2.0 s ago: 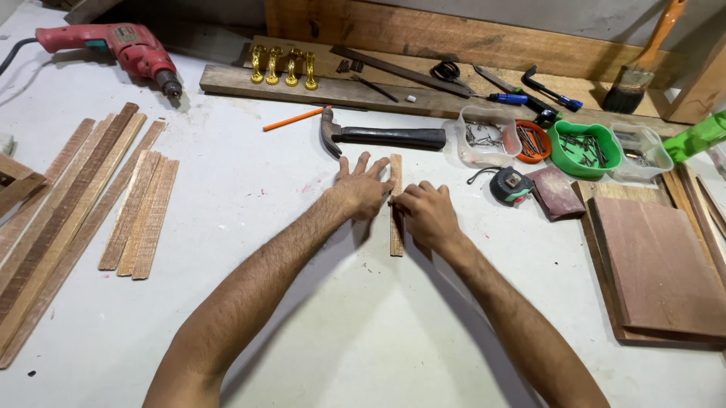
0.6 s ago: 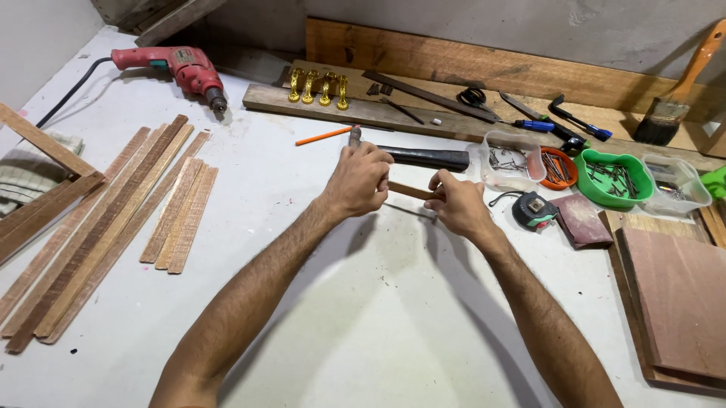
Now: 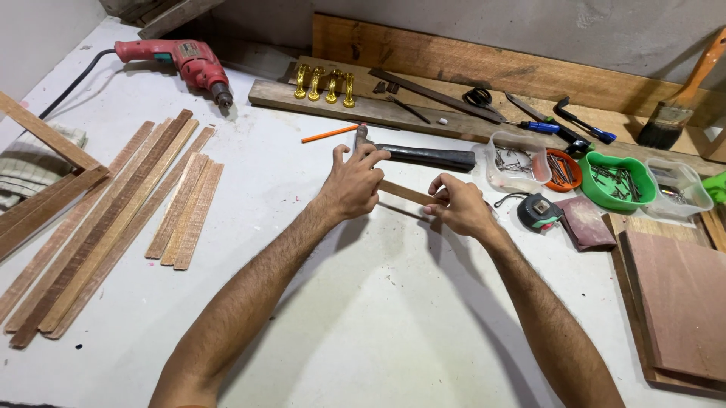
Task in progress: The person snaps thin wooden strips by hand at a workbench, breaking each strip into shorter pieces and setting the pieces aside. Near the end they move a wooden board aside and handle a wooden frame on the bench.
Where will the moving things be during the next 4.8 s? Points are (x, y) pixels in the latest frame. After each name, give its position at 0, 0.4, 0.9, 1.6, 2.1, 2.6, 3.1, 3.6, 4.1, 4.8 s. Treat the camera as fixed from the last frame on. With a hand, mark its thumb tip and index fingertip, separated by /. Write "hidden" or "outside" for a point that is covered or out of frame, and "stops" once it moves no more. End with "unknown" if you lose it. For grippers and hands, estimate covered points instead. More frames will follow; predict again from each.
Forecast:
short thin wooden strip: (404, 193) (394, 187) (384, 178) (318, 169) (198, 213) (198, 211) (201, 220) (184, 236) stops
long dark brown wooden strip: (107, 222) (107, 222) (107, 222) (107, 222) (107, 222) (107, 222) (107, 222) (107, 222) (115, 211) (126, 210)
long light wooden strip: (94, 218) (94, 218) (94, 218) (94, 218) (94, 218) (94, 218) (94, 218) (94, 218) (100, 200) (109, 202)
left hand: (370, 188)/(371, 187) (361, 182)/(365, 180) (355, 174)/(359, 173) (299, 183)/(301, 174) (192, 217)/(195, 197) (202, 226)/(158, 182) (176, 214)/(174, 200) (187, 224)/(161, 198) (120, 214)/(107, 206) (112, 212)/(96, 206)
right hand: (427, 208)/(430, 197) (414, 202)/(421, 189) (420, 195)/(411, 154) (350, 184)/(339, 154) (216, 166)/(209, 169) (221, 182)/(207, 170) (237, 176)/(230, 176) (206, 180)/(198, 174) (164, 189)/(131, 178) (151, 186)/(138, 180)

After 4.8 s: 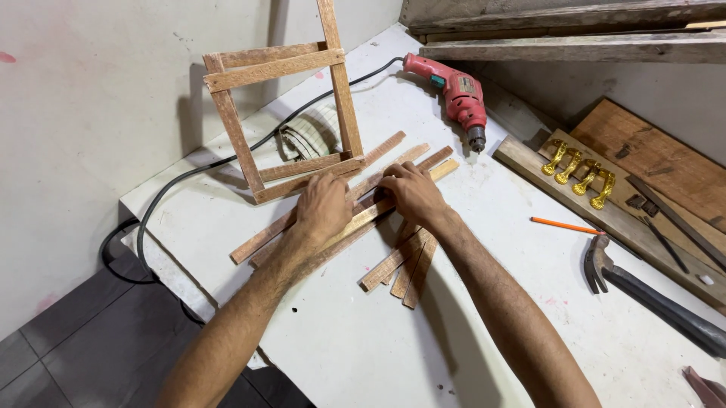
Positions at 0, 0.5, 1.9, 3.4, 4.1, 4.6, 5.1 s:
long dark brown wooden strip: (361, 206) (367, 211) (599, 365) (581, 378) (577, 372) (589, 375) (579, 400)
long light wooden strip: (354, 194) (358, 190) (610, 350) (613, 341) (611, 341) (625, 353) (625, 353)
small folded maroon sandpaper: (706, 389) (706, 389) (706, 389) outside (695, 359) stops
left hand: (353, 204)/(342, 191) (349, 197)/(348, 178) (612, 352)/(595, 343) (614, 344)/(614, 334) (615, 348)/(615, 338) (585, 395)/(587, 367) (577, 407)/(578, 382)
right hand: (387, 196)/(380, 184) (395, 195)/(380, 182) (637, 397)/(638, 385) outside outside outside outside

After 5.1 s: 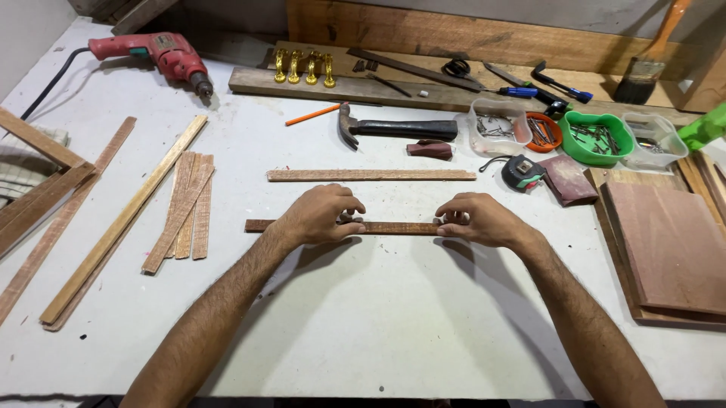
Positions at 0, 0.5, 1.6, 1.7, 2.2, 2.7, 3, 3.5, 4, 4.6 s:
long dark brown wooden strip: (363, 228) (367, 227) (249, 206) (232, 217) (223, 209) stops
long light wooden strip: (371, 175) (371, 176) (256, 182) (237, 185) (212, 211) stops
reddish-brown wooden board: (669, 247) (669, 247) (669, 247) (669, 247) (669, 247) (669, 247) (674, 237) (672, 244) (653, 233) (433, 217)
left hand: (360, 233)/(356, 217) (392, 187)/(388, 169) (275, 182)/(259, 173) (250, 185)/(230, 174) (319, 185)/(305, 164) (571, 223)/(560, 208) (625, 238)/(609, 193) (654, 256)/(612, 197) (612, 257)/(580, 201) (399, 240)/(377, 193)
right hand: (441, 233)/(438, 219) (462, 244)/(461, 217) (346, 166)/(339, 141) (324, 174)/(315, 153) (370, 190)/(359, 167) (618, 218)/(629, 195) (674, 242)/(714, 235) (667, 245)/(718, 239) (670, 232)/(724, 236) (451, 221)/(473, 216)

